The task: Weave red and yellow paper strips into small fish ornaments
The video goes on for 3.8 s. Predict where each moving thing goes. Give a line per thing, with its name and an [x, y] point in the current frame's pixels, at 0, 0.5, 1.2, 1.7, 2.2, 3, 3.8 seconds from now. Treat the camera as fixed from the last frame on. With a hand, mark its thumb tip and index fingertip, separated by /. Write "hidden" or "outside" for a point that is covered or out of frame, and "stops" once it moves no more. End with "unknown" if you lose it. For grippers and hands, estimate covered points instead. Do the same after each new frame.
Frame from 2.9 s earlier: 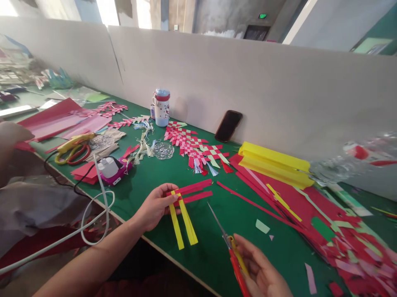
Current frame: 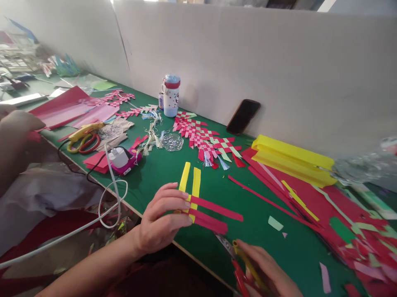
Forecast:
red and yellow woven paper fish: [191, 206] [188, 204] [185, 193] [186, 195] stops
scissors with red and yellow handles: hidden hidden [221, 236] [218, 232] [218, 233] [215, 231] [213, 231]
left hand: [185, 216]/[192, 222] [180, 213]/[187, 219] [184, 186]/[180, 184] [186, 187]/[184, 185] [190, 189]/[186, 186] stops

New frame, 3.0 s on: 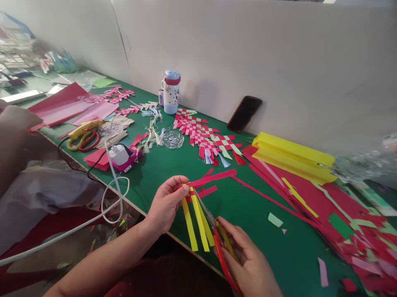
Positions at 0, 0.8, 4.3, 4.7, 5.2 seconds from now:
red and yellow woven paper fish: [190, 192] [190, 192] [192, 162] [196, 169] [196, 175]
scissors with red and yellow handles: [216, 228] [213, 227] hidden [225, 214] [229, 215]
left hand: [191, 185]/[187, 182] [191, 185]/[188, 182] [197, 156]/[194, 161] [200, 164]/[197, 167] [200, 169]/[198, 173]

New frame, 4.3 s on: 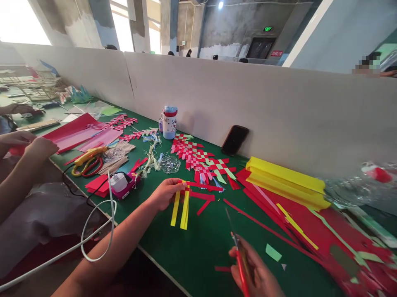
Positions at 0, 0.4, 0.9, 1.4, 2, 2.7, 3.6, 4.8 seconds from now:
red and yellow woven paper fish: [185, 189] [187, 198] [187, 205] [185, 206] [183, 196] [195, 206] [192, 192] [200, 201]
scissors with red and yellow handles: hidden [217, 245] [220, 246] [221, 253] [227, 278] [224, 265] hidden [220, 263]
left hand: [189, 183]/[187, 187] [190, 193]/[189, 195] [190, 199]/[189, 201] [191, 202]/[190, 206] [188, 189]/[187, 193] [203, 199]/[199, 203] [194, 188]/[191, 186] [201, 195]/[197, 193]

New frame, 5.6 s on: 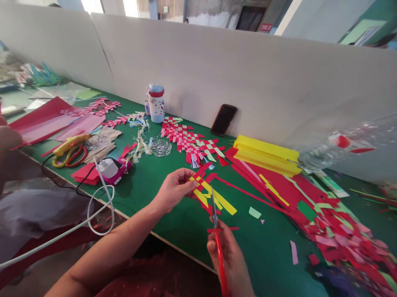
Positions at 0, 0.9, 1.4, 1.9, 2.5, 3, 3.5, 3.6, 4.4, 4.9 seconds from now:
red and yellow woven paper fish: [198, 181] [169, 195] [169, 195] [169, 195] [170, 202] [176, 196] [182, 191] [183, 192] [189, 200] [185, 196]
scissors with red and yellow handles: [216, 224] [255, 221] [253, 220] [252, 219] [252, 221] [267, 227] [224, 237] [220, 239] [219, 242] [227, 243]
left hand: [203, 180]/[197, 179] [166, 188]/[175, 181] [166, 228]/[176, 201] [154, 203]/[164, 196] [174, 200]/[171, 190] [179, 195]/[178, 188] [189, 186]/[180, 185] [191, 188]/[182, 186] [199, 197]/[189, 193] [195, 192]/[187, 188]
right hand: [212, 235]/[211, 219] [253, 237]/[256, 224] [252, 235]/[256, 222] [254, 234]/[256, 221] [253, 232]/[258, 223] [269, 241]/[276, 225] [219, 255]/[221, 225] [215, 254]/[216, 224] [212, 254]/[214, 228] [220, 255]/[222, 232]

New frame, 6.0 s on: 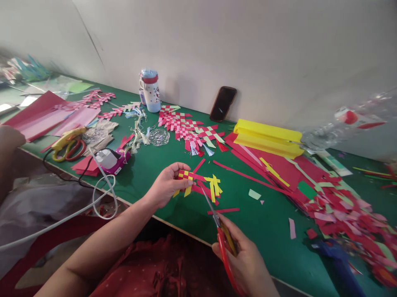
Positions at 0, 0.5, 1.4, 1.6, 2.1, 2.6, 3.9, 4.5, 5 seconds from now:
red and yellow woven paper fish: [187, 179] [186, 177] [187, 181] [188, 183] [188, 184] [188, 185] [190, 185] [190, 186] [182, 178]
scissors with red and yellow handles: [219, 226] [221, 225] [221, 228] [221, 230] [221, 232] [219, 232] [220, 231] [219, 231] [229, 226]
left hand: [196, 180]/[189, 171] [195, 179]/[187, 170] [195, 180]/[191, 171] [196, 184]/[194, 172] [196, 187]/[195, 175] [196, 187]/[196, 175] [198, 188]/[197, 176] [198, 189]/[198, 177] [188, 175]/[185, 167]
right hand: [213, 239]/[215, 216] [216, 241]/[217, 217] [218, 248]/[217, 218] [217, 250]/[216, 219] [217, 252]/[213, 221] [217, 251]/[212, 221] [218, 251]/[213, 220] [217, 250]/[213, 219] [225, 244]/[228, 217]

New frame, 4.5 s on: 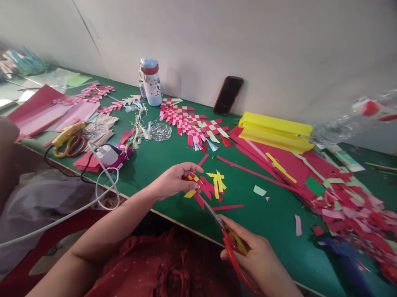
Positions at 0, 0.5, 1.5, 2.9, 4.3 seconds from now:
red and yellow woven paper fish: [194, 183] [185, 174] [174, 183] [174, 183] [193, 184]
scissors with red and yellow handles: [223, 229] [233, 223] [236, 216] [259, 202] [255, 200]
left hand: [202, 187]/[202, 173] [192, 171]/[189, 164] [163, 172]/[169, 168] [171, 180]/[169, 174] [180, 183]/[184, 186]
right hand: [221, 247]/[217, 216] [229, 240]/[232, 213] [231, 231]/[234, 210] [255, 216]/[267, 200] [201, 190]/[202, 178]

